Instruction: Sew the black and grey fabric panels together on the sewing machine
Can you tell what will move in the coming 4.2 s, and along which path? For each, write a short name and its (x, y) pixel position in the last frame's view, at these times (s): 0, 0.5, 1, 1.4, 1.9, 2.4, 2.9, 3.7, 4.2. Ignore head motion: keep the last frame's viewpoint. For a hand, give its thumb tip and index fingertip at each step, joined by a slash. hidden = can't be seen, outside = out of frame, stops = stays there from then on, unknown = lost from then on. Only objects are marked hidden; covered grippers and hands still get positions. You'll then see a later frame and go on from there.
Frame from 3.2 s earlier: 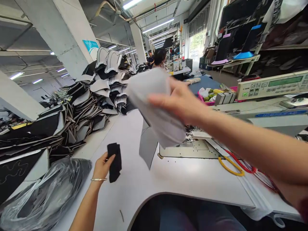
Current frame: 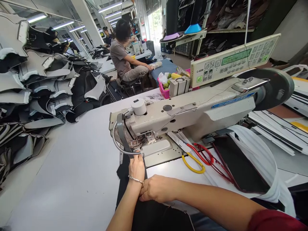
large black and grey fabric panel: (147, 209) (150, 207) (140, 208) (147, 199) (136, 183) (131, 179) (123, 174) (112, 160) (112, 144)
left hand: (139, 158)/(141, 153) (142, 163)/(144, 161) (140, 166)/(144, 168) (141, 165)/(147, 165) (138, 155)/(144, 153) (137, 153)/(142, 155) (141, 156)/(142, 157) (138, 154)/(140, 155) (136, 154)/(139, 156)

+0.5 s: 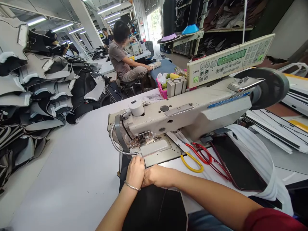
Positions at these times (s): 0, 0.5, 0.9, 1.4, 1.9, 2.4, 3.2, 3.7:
large black and grey fabric panel: (149, 207) (139, 207) (147, 199) (136, 183) (131, 179) (122, 174) (112, 160) (112, 145)
left hand: (141, 164)/(143, 161) (139, 166)/(144, 168) (141, 166)/(146, 166) (137, 156)/(143, 153) (136, 153)/(141, 155) (141, 156)/(141, 157) (137, 154)/(139, 155) (135, 154)/(138, 156)
right hand: (148, 183)/(143, 192) (155, 192)/(151, 188) (157, 180)/(156, 185) (153, 167)/(151, 167) (150, 165)/(147, 165) (145, 163)/(146, 167) (132, 176)/(127, 172) (123, 173)/(120, 161)

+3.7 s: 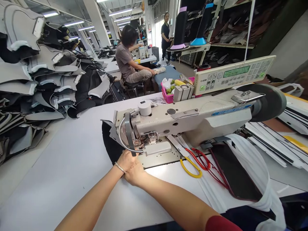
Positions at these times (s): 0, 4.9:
large black and grey fabric panel: (113, 142) (121, 163)
left hand: (135, 154)/(137, 156) (139, 160)/(139, 151)
right hand: (121, 172)/(119, 159) (155, 166)/(153, 165)

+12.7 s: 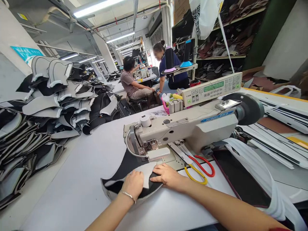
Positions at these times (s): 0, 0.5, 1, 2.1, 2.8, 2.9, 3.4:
large black and grey fabric panel: (129, 173) (126, 175) (131, 170) (131, 182) stops
small grey fabric piece: (142, 175) (148, 174) (152, 175) (150, 175) (150, 173) stops
left hand: (138, 177)/(143, 176) (145, 182)/(149, 174) (148, 175)/(152, 170) (146, 174)/(149, 167) (147, 172)/(151, 165) stops
right hand: (157, 183)/(150, 181) (158, 179)/(153, 181) (157, 179)/(151, 179) (159, 178)/(153, 176) (161, 171)/(153, 172) stops

